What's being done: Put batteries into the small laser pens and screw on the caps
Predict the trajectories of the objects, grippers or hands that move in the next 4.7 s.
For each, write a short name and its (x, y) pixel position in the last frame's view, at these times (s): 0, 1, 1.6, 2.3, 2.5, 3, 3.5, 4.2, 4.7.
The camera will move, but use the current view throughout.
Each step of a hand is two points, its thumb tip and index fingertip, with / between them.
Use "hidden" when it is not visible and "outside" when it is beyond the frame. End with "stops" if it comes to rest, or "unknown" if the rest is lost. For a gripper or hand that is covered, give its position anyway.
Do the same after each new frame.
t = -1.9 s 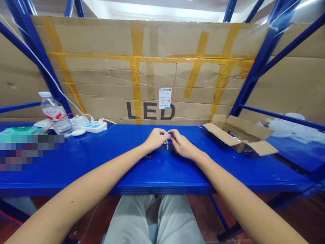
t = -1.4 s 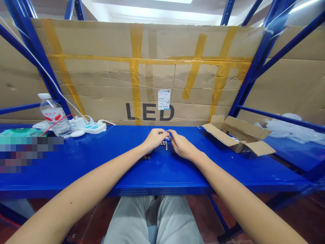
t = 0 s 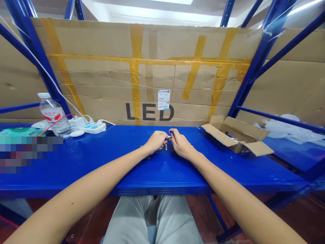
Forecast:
left hand: (169, 136)/(167, 140) (169, 134)/(167, 138) (164, 134)/(162, 132) (173, 132)/(172, 134) (170, 129)/(170, 128) (170, 129)/(169, 130) (152, 116)/(166, 124) stops
right hand: (171, 136)/(167, 132) (170, 137)/(167, 133) (172, 139)/(168, 136) (169, 137)/(171, 142) (169, 137)/(172, 142) (169, 136)/(169, 142) (170, 137)/(171, 142) (172, 137)/(172, 141) (173, 137)/(178, 138)

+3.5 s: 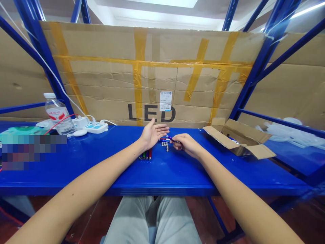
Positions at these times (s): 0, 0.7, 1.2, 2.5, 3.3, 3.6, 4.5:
blue laser pen: (173, 140) (173, 138) (173, 136) (175, 135) (174, 135) (178, 134) (175, 137)
right hand: (171, 138)/(172, 143) (173, 139)/(173, 142) (175, 138)/(179, 139) (177, 137)/(176, 138) (177, 136)/(177, 139) (178, 134)/(178, 138) (177, 137)/(180, 142)

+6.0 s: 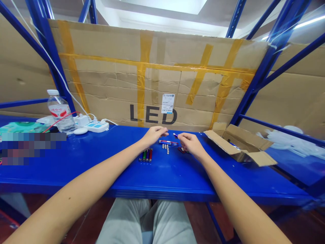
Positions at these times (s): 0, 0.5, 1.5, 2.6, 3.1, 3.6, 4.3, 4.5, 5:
blue laser pen: (176, 136) (166, 131) (167, 135) stops
left hand: (167, 127)/(169, 131) (164, 133)/(164, 133) (161, 137)/(162, 137) (161, 137)/(162, 138) (161, 138)/(162, 138) (161, 138)/(163, 139) (159, 136)/(160, 137) (153, 142)/(154, 143) (152, 148)/(152, 149)
right hand: (178, 136)/(177, 140) (172, 135)/(169, 132) (173, 139)/(168, 139) (175, 141)/(173, 142) (176, 139)/(174, 141) (175, 142)/(175, 144) (177, 138)/(175, 140) (165, 144)/(161, 146) (156, 159)/(156, 162)

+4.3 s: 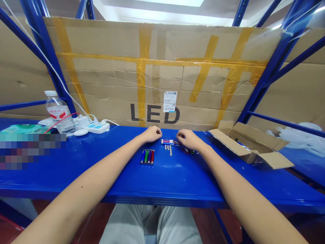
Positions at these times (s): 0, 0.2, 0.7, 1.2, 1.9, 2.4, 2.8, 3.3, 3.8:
red laser pen: (152, 157) (152, 157) (154, 156) (187, 137) (184, 136) (178, 140) (176, 145) stops
left hand: (161, 136)/(162, 137) (155, 143)/(156, 144) (154, 149)/(154, 150) (168, 160)/(162, 152) (170, 155)/(171, 156) (163, 154)/(166, 155) (163, 155)/(164, 155) (176, 144)/(177, 146) (166, 151)/(167, 153)
right hand: (180, 138)/(177, 140) (168, 145)/(163, 147) (159, 161)/(158, 164) (184, 137)/(188, 136) (181, 136)/(185, 134) (180, 144)/(174, 140) (180, 151)/(174, 150) (177, 150)/(175, 151) (179, 153)/(172, 151)

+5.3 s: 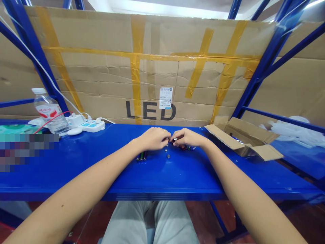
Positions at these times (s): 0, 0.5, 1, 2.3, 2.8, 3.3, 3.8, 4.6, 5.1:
red laser pen: (172, 140) (172, 141) (173, 141) (173, 137) (174, 133) stops
small silver end cap: (169, 157) (169, 157) (169, 157) (170, 135) (169, 132) (168, 133) (168, 132) hidden hidden
left hand: (167, 141)/(169, 142) (165, 150)/(165, 153) (171, 139)/(172, 140) (169, 136)/(170, 136) (168, 132)/(168, 134) (168, 134)/(168, 135) (167, 131)/(167, 133) (167, 133)/(167, 135) (165, 131)/(166, 132)
right hand: (175, 145)/(172, 144) (174, 146)/(171, 144) (174, 147)/(173, 148) (170, 140)/(171, 142) (171, 134)/(172, 133) (170, 132)/(171, 138) (170, 133)/(171, 135) (171, 133)/(168, 136) (174, 127)/(172, 129)

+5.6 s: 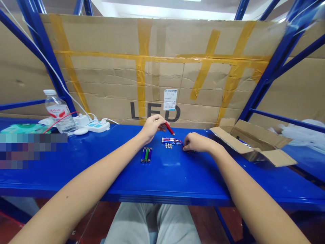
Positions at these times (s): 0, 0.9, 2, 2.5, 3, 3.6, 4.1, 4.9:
red laser pen: (170, 129) (172, 134) (171, 133) (172, 132) (172, 128) (174, 132) (174, 133) (173, 134)
left hand: (166, 120)/(163, 122) (177, 133)/(175, 135) (169, 132)/(171, 127) (174, 135)/(175, 129) (170, 127)/(167, 127) (170, 121)/(172, 124) (153, 111)/(167, 119) (153, 111)/(167, 120)
right hand: (185, 150)/(186, 150) (176, 136)/(175, 136) (177, 133)/(175, 131) (177, 134)/(173, 133) (177, 134)/(176, 133) (174, 135)/(174, 136) (174, 135)/(176, 138) (173, 137)/(174, 139)

